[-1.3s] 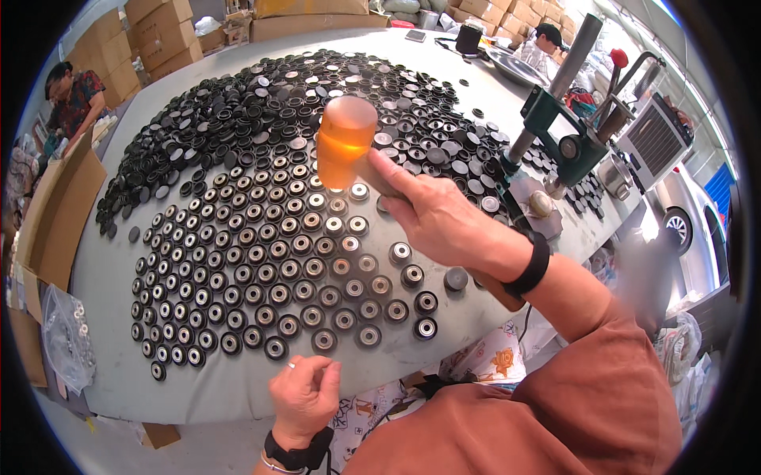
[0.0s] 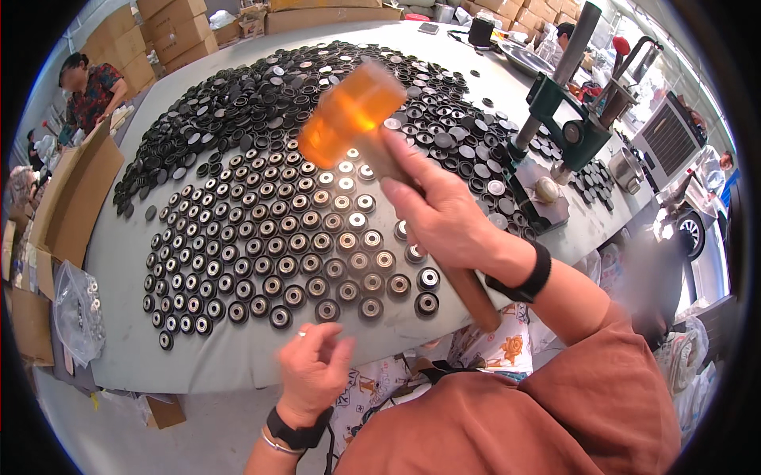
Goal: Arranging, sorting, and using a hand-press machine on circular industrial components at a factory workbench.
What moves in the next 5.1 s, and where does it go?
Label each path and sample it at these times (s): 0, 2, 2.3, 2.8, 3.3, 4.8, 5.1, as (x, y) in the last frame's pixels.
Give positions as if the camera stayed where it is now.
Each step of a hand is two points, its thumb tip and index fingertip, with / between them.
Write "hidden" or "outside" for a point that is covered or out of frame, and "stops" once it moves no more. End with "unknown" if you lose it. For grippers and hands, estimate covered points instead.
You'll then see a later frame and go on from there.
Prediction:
amber-headed mallet with wooden handle: (386, 166) (427, 207) (443, 213) (458, 230) (490, 249) (399, 196) (122, 256)
left hand: (356, 347)/(344, 332) (466, 366)/(464, 352) (453, 361)/(455, 349) (453, 375)/(452, 366) (448, 378)/(449, 368) (417, 379)/(400, 358) (193, 364)/(183, 361)
right hand: (390, 191)/(385, 136) (446, 232)/(423, 186) (454, 243)/(442, 195) (476, 274)/(460, 219) (507, 295)/(500, 238) (417, 277)/(414, 220) (503, 261)/(489, 220)

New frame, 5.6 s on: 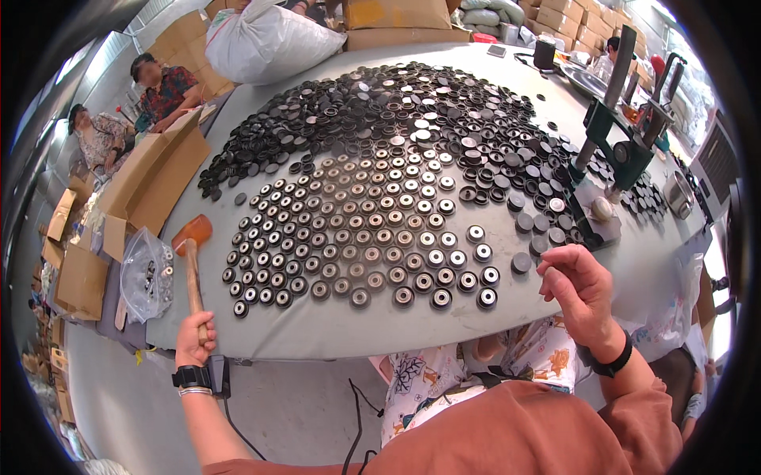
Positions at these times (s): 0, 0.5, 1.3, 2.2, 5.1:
left hand: (209, 313)/(207, 318) (203, 303)/(182, 297) (242, 219)/(237, 205) (158, 293)/(150, 286) outside/(545, 438)
right hand: (547, 277)/(542, 258) (575, 311)/(574, 274) (555, 277)/(537, 231) (524, 309)/(514, 293) (609, 283)/(613, 279)

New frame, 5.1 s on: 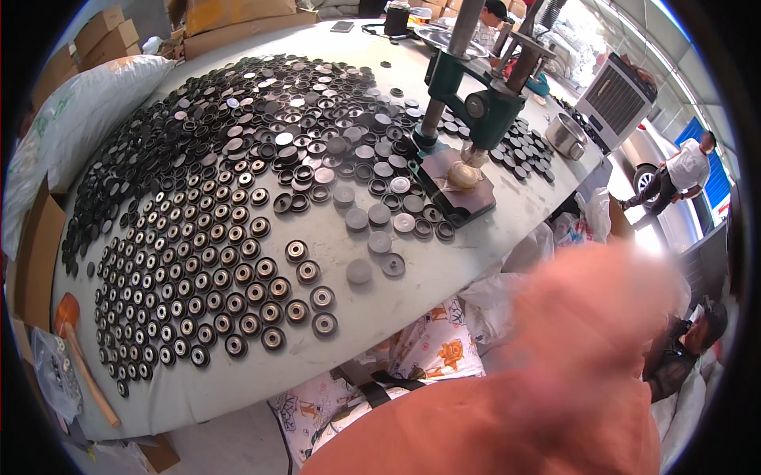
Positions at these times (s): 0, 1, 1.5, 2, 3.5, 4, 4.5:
black round plastic cap: (359, 272) (345, 254) (294, 269) (315, 270) (346, 248) stops
black round plastic cap: hidden (283, 204) (283, 204) (283, 204) (297, 205) (299, 248) (303, 247)
right hand: (457, 333)/(467, 320) (348, 266)/(337, 251) (315, 276)/(304, 256) (339, 266)/(327, 255) (302, 212)/(305, 203) (324, 258)/(307, 247) (326, 270)/(306, 256)

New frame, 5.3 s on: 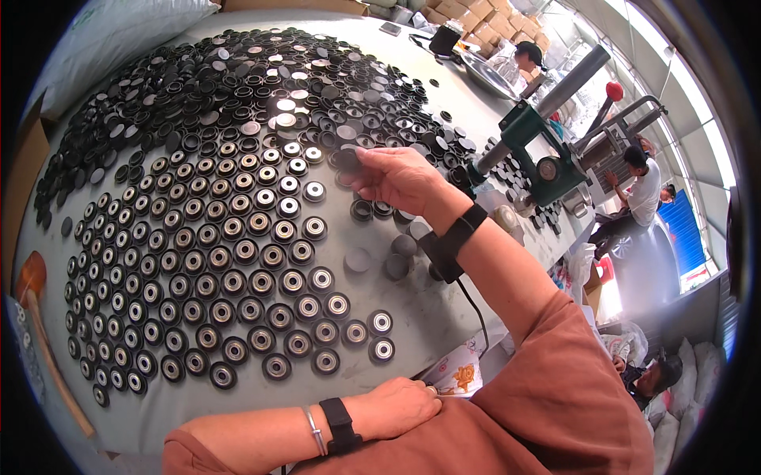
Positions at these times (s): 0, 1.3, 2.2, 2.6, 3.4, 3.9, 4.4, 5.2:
black round plastic cap: hidden hidden hidden (348, 143) (293, 160) (317, 188) stops
black round plastic cap: (346, 160) (356, 172) (363, 180) hidden hidden hidden hidden hidden
right hand: (360, 148)/(349, 163) (360, 156)/(355, 167) (362, 180)/(363, 174) (356, 148)/(361, 147) (305, 166)/(303, 155) (337, 198)/(329, 191) (344, 207)/(323, 186) (335, 206)/(330, 203)

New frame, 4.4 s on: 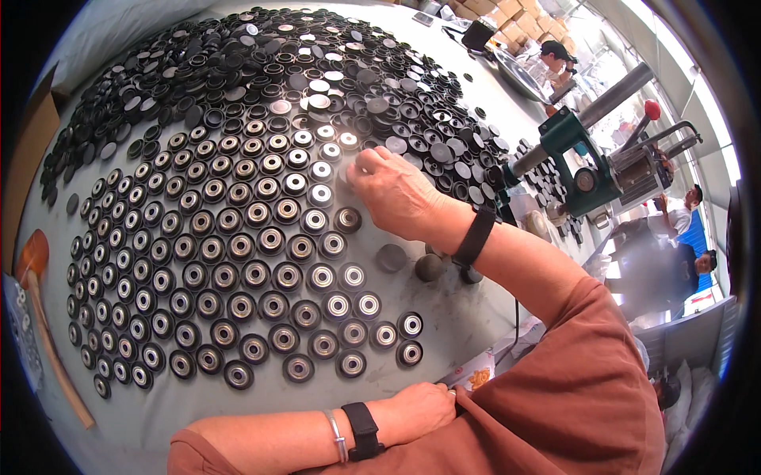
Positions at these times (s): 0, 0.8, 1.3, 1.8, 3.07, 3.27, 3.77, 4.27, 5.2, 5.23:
black round plastic cap: (346, 173) (342, 176) (429, 216) (429, 216) hidden hidden hidden hidden hidden hidden
black round plastic cap: hidden hidden hidden (362, 126) (321, 138) (328, 135) (352, 177) (391, 206) (411, 222) (411, 222)
black wheel with metal bearing: hidden hidden (332, 151) (332, 151) hidden hidden hidden (387, 210) hidden hidden
right hand: (375, 199)/(355, 174) (365, 196)/(359, 193) (432, 162)/(432, 162) (370, 138)/(365, 123) (333, 151)/(329, 149) (348, 152)/(341, 148) (360, 183)/(363, 181) (393, 219)/(388, 185) (358, 134)/(375, 129) (357, 130)/(373, 127)

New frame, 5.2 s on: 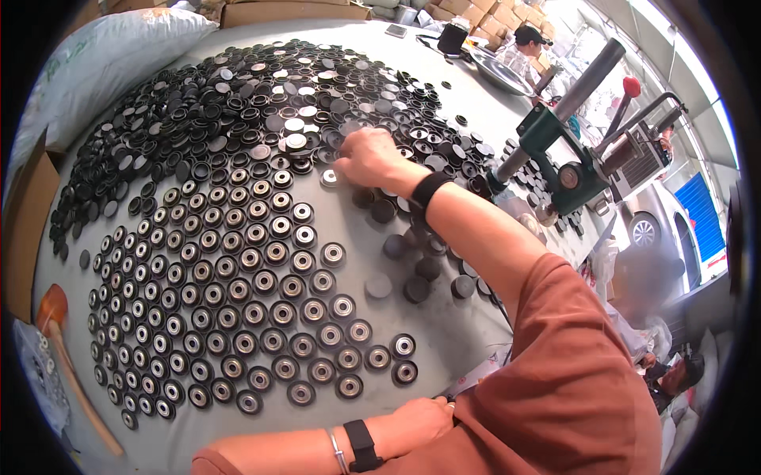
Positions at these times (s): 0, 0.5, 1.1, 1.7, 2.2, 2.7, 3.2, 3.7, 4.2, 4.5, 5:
black round plastic cap: hidden (331, 151) (329, 173) (329, 172) hidden hidden hidden hidden hidden hidden hidden
black round plastic cap: hidden hidden hidden hidden (282, 147) (283, 164) (282, 178) (344, 188) (372, 202) (372, 202) hidden
black round plastic cap: hidden hidden hidden hidden hidden hidden hidden hidden (335, 140) (330, 137) (314, 189)
right hand: (332, 164)/(348, 157) (327, 156)/(334, 150) (328, 174)/(330, 171) (324, 174)/(339, 168) (296, 164)/(290, 155) (292, 169)/(284, 162) (297, 196)/(292, 190) (348, 196)/(345, 192) (343, 151)/(344, 143) (337, 151)/(339, 139) (337, 202)/(324, 196)

